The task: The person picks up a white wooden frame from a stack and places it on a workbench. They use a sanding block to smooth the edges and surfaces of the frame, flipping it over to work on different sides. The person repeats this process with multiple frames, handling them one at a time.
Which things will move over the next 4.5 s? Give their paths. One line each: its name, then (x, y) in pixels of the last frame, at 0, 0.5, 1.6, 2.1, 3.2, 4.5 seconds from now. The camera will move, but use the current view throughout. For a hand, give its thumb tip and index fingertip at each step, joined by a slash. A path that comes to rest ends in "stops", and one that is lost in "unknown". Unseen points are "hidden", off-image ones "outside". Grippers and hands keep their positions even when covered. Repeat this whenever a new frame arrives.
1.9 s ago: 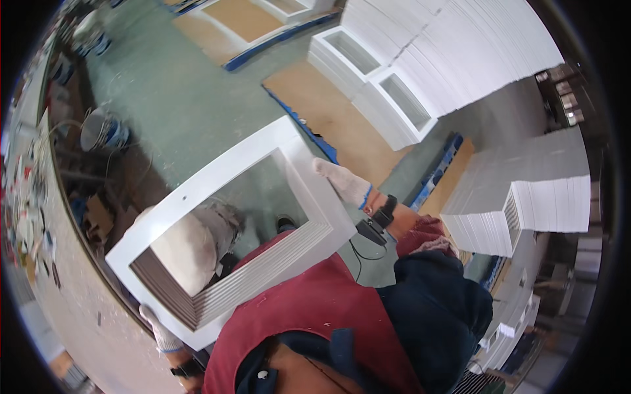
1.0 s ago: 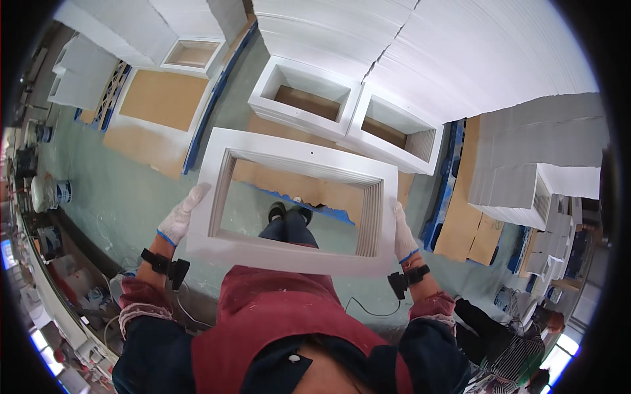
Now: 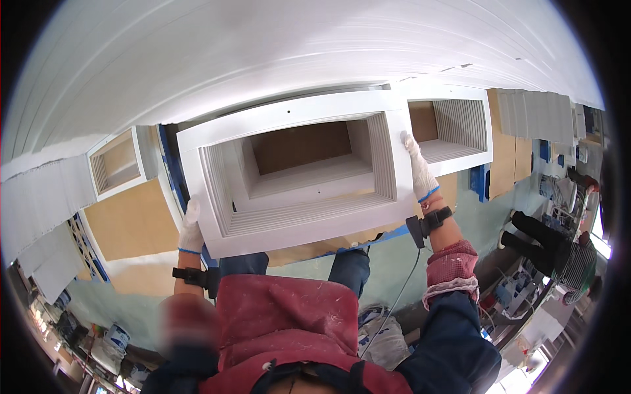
stack of all-white frames: (296, 172) (296, 163) (306, 156) (297, 138) (300, 172) (300, 172)
left hand: (192, 199)/(212, 191) (192, 196)/(203, 189) (195, 217)/(221, 216) (194, 203)/(199, 197) (219, 312)/(219, 310) (85, 371)/(85, 362)
right hand: (409, 135)/(390, 136) (443, 174)/(438, 162) (355, 187)/(360, 189) (349, 188)/(351, 193) (381, 242)/(380, 241) (123, 172)/(133, 151)

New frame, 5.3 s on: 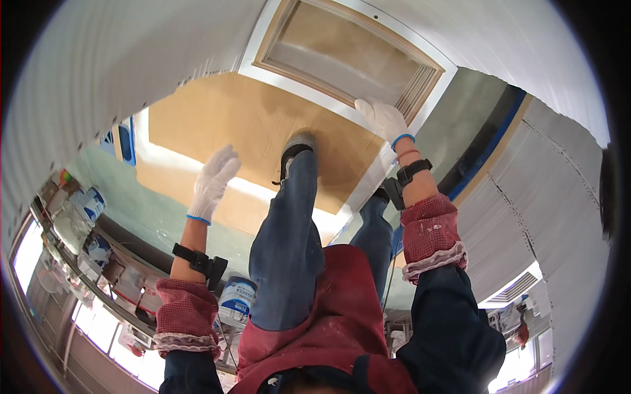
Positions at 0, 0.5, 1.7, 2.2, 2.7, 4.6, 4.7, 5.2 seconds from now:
stack of white frames with brown inner edges: (347, 57) (349, 66) (359, 115) (391, 160) (328, 151) (286, 306) (289, 306) (311, 324)
left hand: (236, 161)/(231, 151) (239, 110)/(225, 98) (264, 80)/(257, 82) (304, 120)/(300, 113) (235, 164)/(231, 151) (321, 301)/(325, 292) (323, 301)/(327, 292) (342, 315)/(341, 310)
right hand: (359, 104)/(367, 103) (362, 115)/(364, 119) (416, 165)/(411, 159) (433, 238)/(435, 234) (467, 193)/(469, 185) (247, 298)/(251, 295) (250, 299)/(254, 296) (284, 319)/(287, 316)

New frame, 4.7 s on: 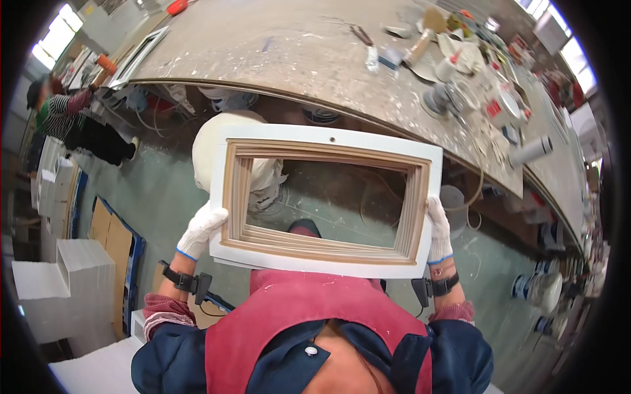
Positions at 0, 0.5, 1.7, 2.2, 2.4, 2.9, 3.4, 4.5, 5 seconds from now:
stack of white frames with brown inner edges: (324, 200) (287, 75) (291, 62) (293, 61) (290, 55) (293, 65) (291, 62) (286, 58) (288, 49)
left hand: (225, 210)/(230, 198) (211, 83)/(217, 87) (237, 52)/(236, 56) (238, 50)/(239, 55) (209, 52)/(223, 61) (202, 72)/(226, 71) (223, 55)/(229, 59) (199, 60)/(198, 57) (250, 83)/(261, 66)
right hand: (431, 199)/(421, 192) (365, 65)/(355, 70) (360, 74)/(370, 75) (372, 84)/(376, 87) (378, 77)/(377, 82) (393, 107)/(394, 110) (386, 98)/(377, 101) (340, 80)/(362, 76) (326, 81)/(351, 73)

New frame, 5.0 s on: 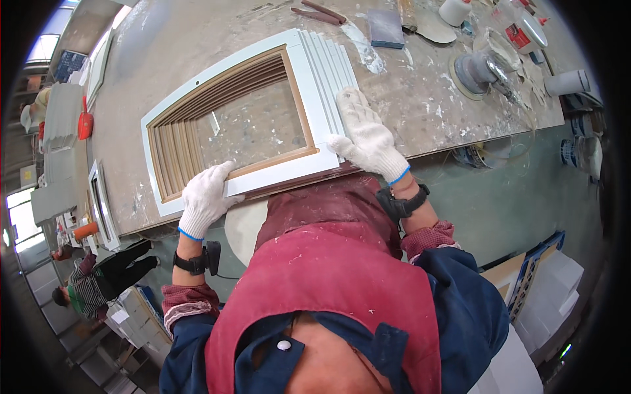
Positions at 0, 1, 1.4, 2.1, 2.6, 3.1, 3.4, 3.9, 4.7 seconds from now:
stack of white frames with brown inner edges: (242, 123) (234, 143) (240, 131) (247, 122) (238, 136) (234, 136) (227, 135) (249, 121) (254, 119)
folded dark red sandpaper: (320, 13) (308, 9) (330, 15) (306, 92) (296, 36) (300, 24) (339, 137) (331, 138) (348, 111)
left hand: (240, 197)/(231, 165) (293, 181)/(284, 145) (299, 173)/(295, 152) (285, 187)/(282, 155) (291, 192)/(292, 157) (300, 184)/(295, 154) (287, 172)/(288, 156) (285, 190)/(287, 156) (284, 191)/(281, 155)
right hand: (329, 143)/(346, 95) (311, 21)/(311, 12) (327, 18)/(327, 12) (307, 96)/(313, 94) (307, 41)/(298, 41) (302, 29)/(302, 33) (339, 160)/(325, 153) (328, 157)/(325, 155) (341, 134)/(337, 117)

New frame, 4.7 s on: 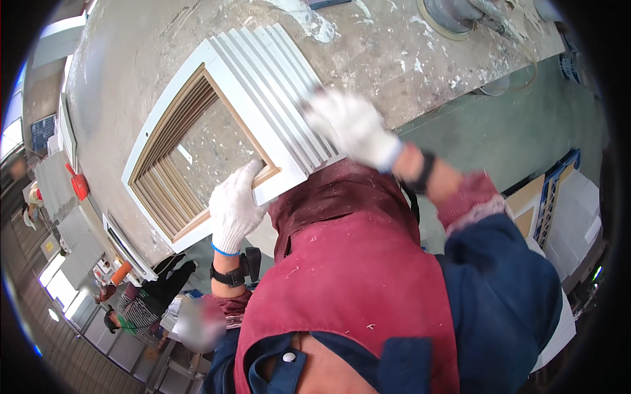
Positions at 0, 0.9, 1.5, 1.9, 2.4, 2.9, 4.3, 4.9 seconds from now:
stack of white frames with brown inner edges: (217, 138) (227, 140) (220, 143) (215, 146) (209, 146) (209, 152) (211, 154) (227, 143)
folded dark red sandpaper: (312, 98) (256, 27) (310, 170) (296, 159) (288, 128) (309, 88) (308, 35) (308, 35)
left hand: (272, 197)/(257, 165) (275, 204)/(262, 169) (276, 199)/(264, 167) (279, 200)/(266, 167) (276, 195)/(264, 163) (277, 199)/(268, 166) (172, 215)/(167, 199) (169, 185)/(176, 175)
right hand: (311, 127)/(300, 109) (268, 47)/(265, 44) (323, 193)/(331, 193) (304, 182)/(319, 182) (296, 136)/(285, 139) (315, 108)/(301, 93) (326, 67)/(330, 49) (312, 25)/(307, 38)

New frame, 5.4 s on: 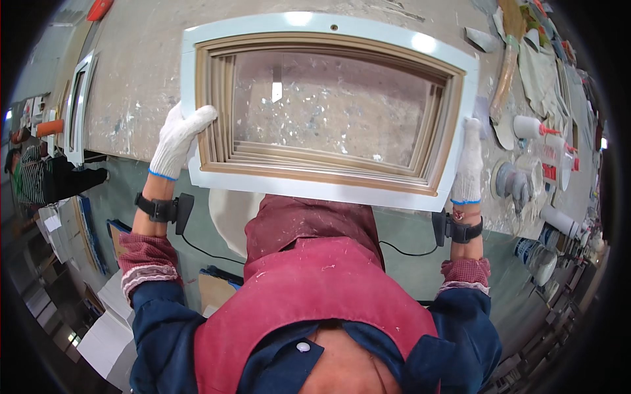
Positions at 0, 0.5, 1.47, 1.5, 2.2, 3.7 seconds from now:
stack of white frames with brown inner edges: (325, 110) (328, 138) (320, 67) (322, 68) (327, 73) (235, 103)
folded dark red sandpaper: (461, 133) (461, 133) (461, 133) (461, 133) hidden (139, 21)
left hand: (210, 109)/(212, 99) (175, 152)/(169, 142) (191, 105)/(188, 90) (191, 104)/(187, 88) (216, 108)/(211, 77) (221, 131)/(174, 64)
right hand: (472, 120)/(452, 117) (480, 151)/(473, 137) (493, 107)/(489, 98) (498, 109)/(496, 102) (455, 130)/(458, 128) outside

